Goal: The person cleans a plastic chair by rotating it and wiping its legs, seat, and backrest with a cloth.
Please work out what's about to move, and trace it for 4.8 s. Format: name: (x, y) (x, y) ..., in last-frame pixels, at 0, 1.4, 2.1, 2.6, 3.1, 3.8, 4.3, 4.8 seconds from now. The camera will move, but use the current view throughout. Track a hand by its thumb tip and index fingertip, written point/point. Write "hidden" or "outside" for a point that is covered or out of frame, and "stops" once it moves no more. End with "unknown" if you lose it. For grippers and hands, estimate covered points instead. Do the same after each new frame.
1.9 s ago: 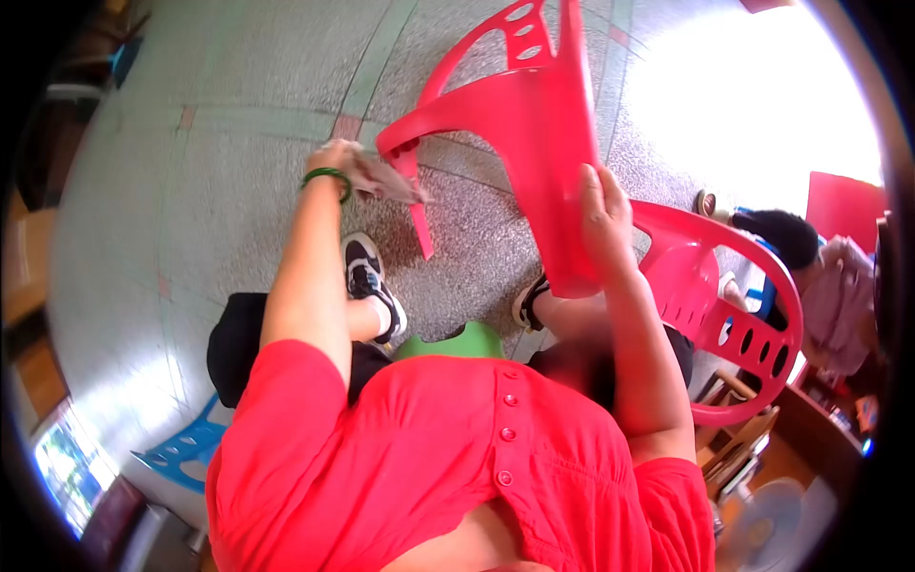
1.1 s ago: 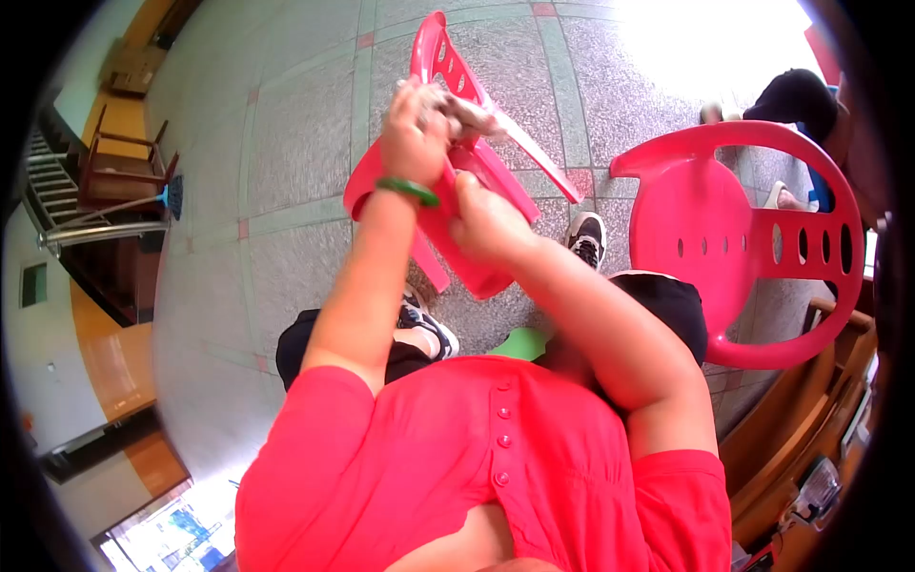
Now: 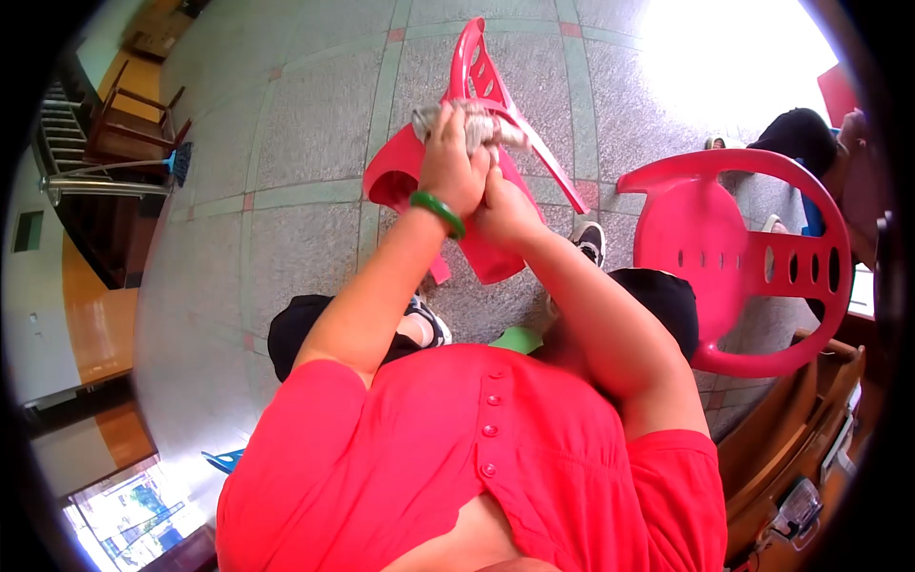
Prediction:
red plastic chair: (465, 154) (488, 136) (463, 133) (452, 132) (432, 135) (424, 135) stops
beige cleaning cloth: (475, 127) (464, 146) (454, 148) (412, 149) (377, 154) (369, 153) stops
left hand: (481, 150)/(457, 109) (460, 158)/(441, 116) (448, 177)/(453, 128) (394, 173)/(396, 129) (360, 178)/(356, 135) (352, 180)/(346, 138) stops
right hand: (475, 197)/(485, 180) (485, 250)/(489, 251) (504, 279)/(496, 272) (506, 278)/(504, 274) stops

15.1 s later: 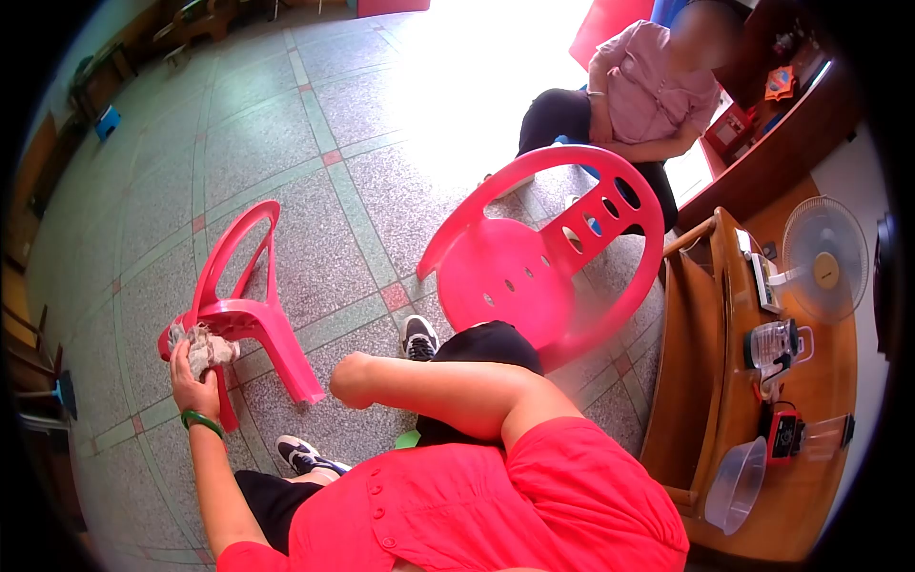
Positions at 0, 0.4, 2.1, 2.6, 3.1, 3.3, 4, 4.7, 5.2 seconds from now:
right hand: (356, 400)/(355, 398) (357, 400)/(356, 397) (359, 397)/(356, 397) (359, 398)/(357, 397) (359, 398)/(357, 396) (359, 398)/(357, 396) (358, 399)/(357, 397) (359, 398)/(357, 396) (654, 199)/(582, 223)

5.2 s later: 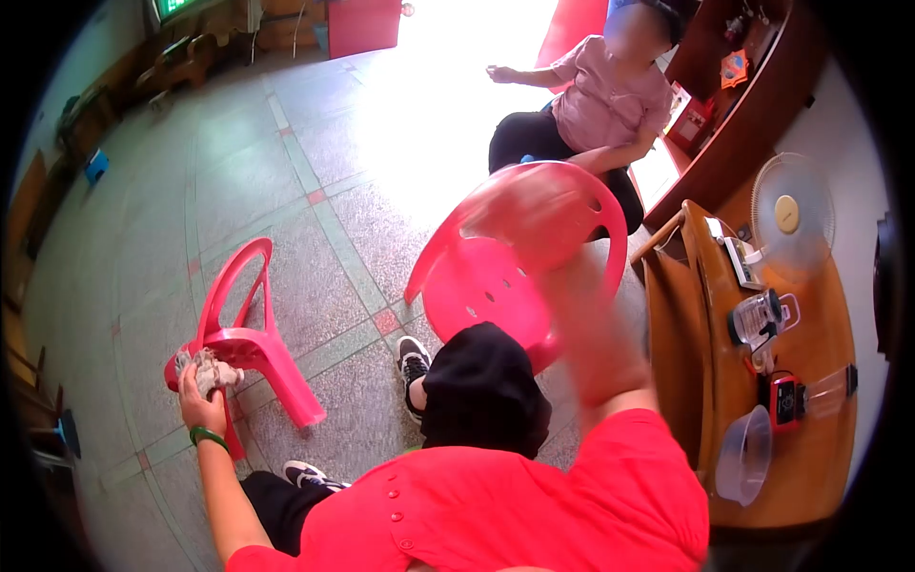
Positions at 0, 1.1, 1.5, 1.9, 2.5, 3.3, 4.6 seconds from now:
right hand: (567, 185)/(512, 212) (334, 384)/(343, 387) (361, 408)/(358, 402) (349, 408)/(347, 404) (346, 419)/(340, 415) (358, 400)/(354, 396) (359, 399)/(356, 395)

